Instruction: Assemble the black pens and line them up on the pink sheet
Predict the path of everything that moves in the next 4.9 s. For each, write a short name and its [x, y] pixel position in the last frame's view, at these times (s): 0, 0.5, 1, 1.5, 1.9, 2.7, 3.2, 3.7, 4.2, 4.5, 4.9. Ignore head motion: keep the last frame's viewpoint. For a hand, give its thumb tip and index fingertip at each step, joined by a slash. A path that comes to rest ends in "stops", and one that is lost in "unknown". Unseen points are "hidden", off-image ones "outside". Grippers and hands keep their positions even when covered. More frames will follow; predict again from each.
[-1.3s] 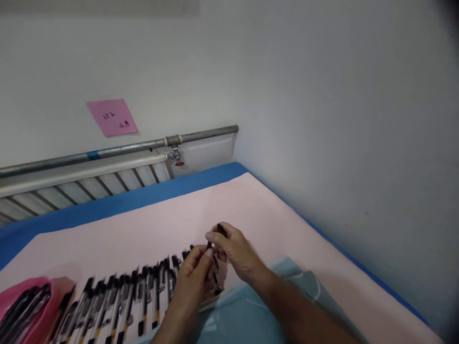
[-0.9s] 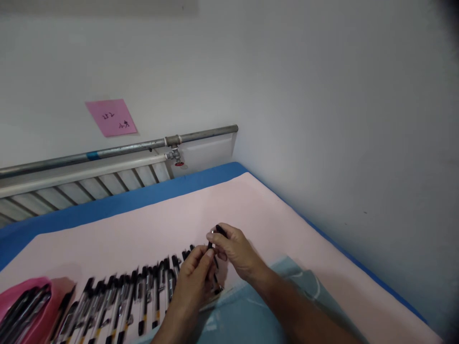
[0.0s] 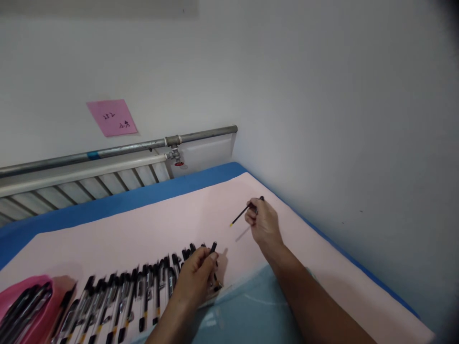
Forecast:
black pen with clear barrel: [209, 255] [207, 257] [214, 258] [218, 262] stops
black pen cap: [262, 200] [214, 232] [216, 229] [212, 233] [215, 232] [222, 234] [219, 239] [227, 254] [223, 237] [217, 245] [217, 247]
thin black ink refill: [240, 214] [215, 270] [223, 257] [222, 262] [221, 260] hidden hidden hidden hidden hidden hidden
left hand: [219, 250]/[215, 262] [207, 245]/[201, 233] [188, 236]/[187, 230] [190, 235]/[190, 232] [189, 236]/[190, 233] [193, 240]/[194, 236] [194, 242]/[196, 238] [195, 244]/[197, 239] [197, 246]/[198, 241] stops
right hand: [249, 201]/[252, 204] [209, 239]/[210, 241] [213, 233]/[216, 237] [211, 237]/[214, 241] [213, 234]/[215, 239] [219, 236]/[221, 239] [216, 240]/[217, 243] [222, 259]/[229, 265] [220, 241]/[222, 241] [222, 245]/[219, 247] [224, 245]/[223, 250]

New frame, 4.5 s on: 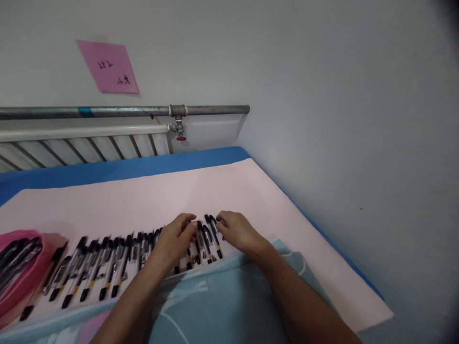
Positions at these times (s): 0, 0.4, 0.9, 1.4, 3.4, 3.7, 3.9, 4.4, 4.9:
black pen with clear barrel: hidden hidden hidden hidden [128, 215] [223, 222] [219, 224] [215, 221] [203, 225]
black pen cap: hidden hidden hidden hidden [133, 201] [228, 208] [224, 211] [218, 209] [221, 214]
left hand: [197, 222]/[199, 218] [197, 223]/[199, 219] [198, 225]/[200, 222] [198, 226]/[201, 224] [125, 223]/[132, 220] [228, 222]/[227, 221] [223, 224]/[224, 216] unknown
right hand: [219, 223]/[216, 225] [222, 224]/[219, 228] [222, 222]/[217, 222] [218, 223]/[213, 223] [216, 214]/[212, 219] [229, 201]/[217, 207] [225, 206]/[218, 216] [222, 199]/[214, 208] [213, 209]/[215, 215]

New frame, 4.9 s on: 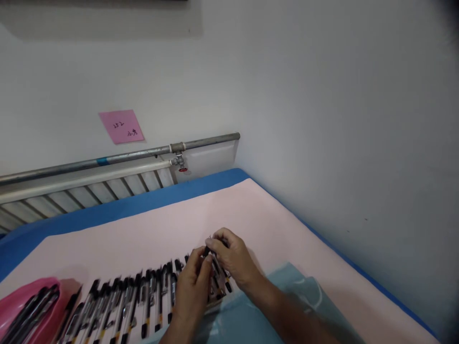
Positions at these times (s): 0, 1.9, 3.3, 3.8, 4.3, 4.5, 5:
black pen with clear barrel: [204, 256] [206, 257] [208, 257] [207, 258] [206, 260] [202, 259] [222, 257]
thin black ink refill: hidden hidden [214, 241] [216, 232] [242, 214] [211, 239] [220, 239]
right hand: [212, 238]/[215, 244] [208, 242]/[207, 247] [214, 232]/[215, 237] [225, 224]/[225, 228] [238, 216]/[238, 220] [215, 240]/[216, 244] [218, 234]/[218, 239]

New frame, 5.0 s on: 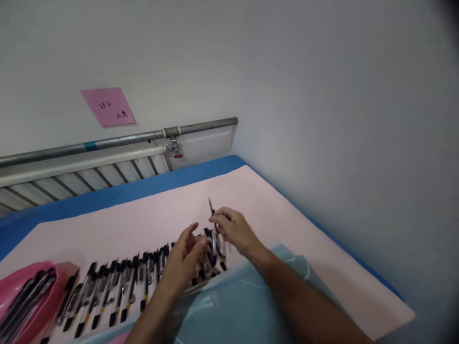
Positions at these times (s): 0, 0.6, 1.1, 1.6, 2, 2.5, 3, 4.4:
black pen with clear barrel: [218, 239] [224, 246] [229, 239] [230, 245] [225, 246] stops
thin black ink refill: [216, 223] [215, 228] [225, 226] [227, 234] [227, 236] [225, 240] [224, 238] hidden
left hand: [204, 236]/[197, 224] [197, 234]/[195, 227] [198, 235]/[197, 230] [199, 237]/[199, 231] [200, 238]/[200, 232] [202, 240]/[202, 233] [202, 242]/[203, 236] [202, 247]/[203, 241]
right hand: [214, 218]/[214, 223] [217, 228]/[218, 232] [226, 227]/[227, 231] [226, 230]/[225, 234] [226, 231]/[226, 236] [227, 232]/[227, 236] [234, 236]/[233, 241] [231, 233]/[226, 229]

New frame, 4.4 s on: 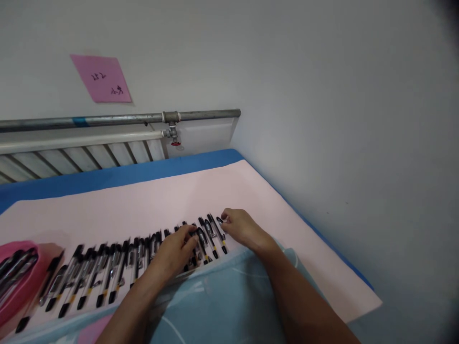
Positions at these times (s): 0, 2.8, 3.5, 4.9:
black pen with clear barrel: hidden hidden [220, 222] [207, 229]
right hand: [225, 223]/[221, 219] [227, 212]/[225, 219] [223, 202]/[218, 209] [220, 205]/[219, 209]

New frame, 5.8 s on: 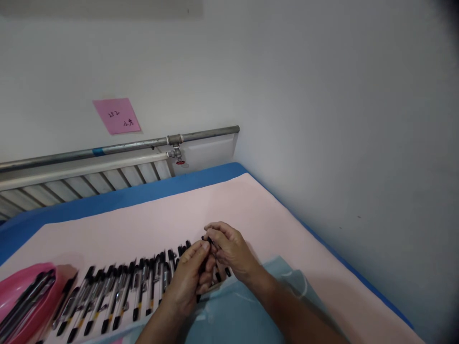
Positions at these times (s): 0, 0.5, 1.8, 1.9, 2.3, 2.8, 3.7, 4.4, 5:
black pen with clear barrel: [204, 252] [204, 251] [204, 251] [204, 252] [205, 252] [207, 251] [210, 250] [207, 260] [233, 254]
thin black ink refill: hidden hidden hidden hidden hidden [216, 232] [223, 227] [212, 276] [239, 256]
left hand: [210, 242]/[212, 251] [208, 241]/[210, 251] [211, 240]/[208, 255] [212, 240]/[208, 255] [213, 241]/[209, 256] [215, 242]/[211, 256] [218, 246]/[213, 258] [207, 242]/[206, 233] [206, 242]/[207, 238]
right hand: [209, 230]/[208, 233] [208, 230]/[208, 235] [208, 232]/[207, 235] [208, 232]/[209, 236] [208, 232]/[209, 236] [215, 223]/[215, 227] [231, 213]/[232, 218] [206, 238]/[209, 241] [223, 232]/[223, 236]

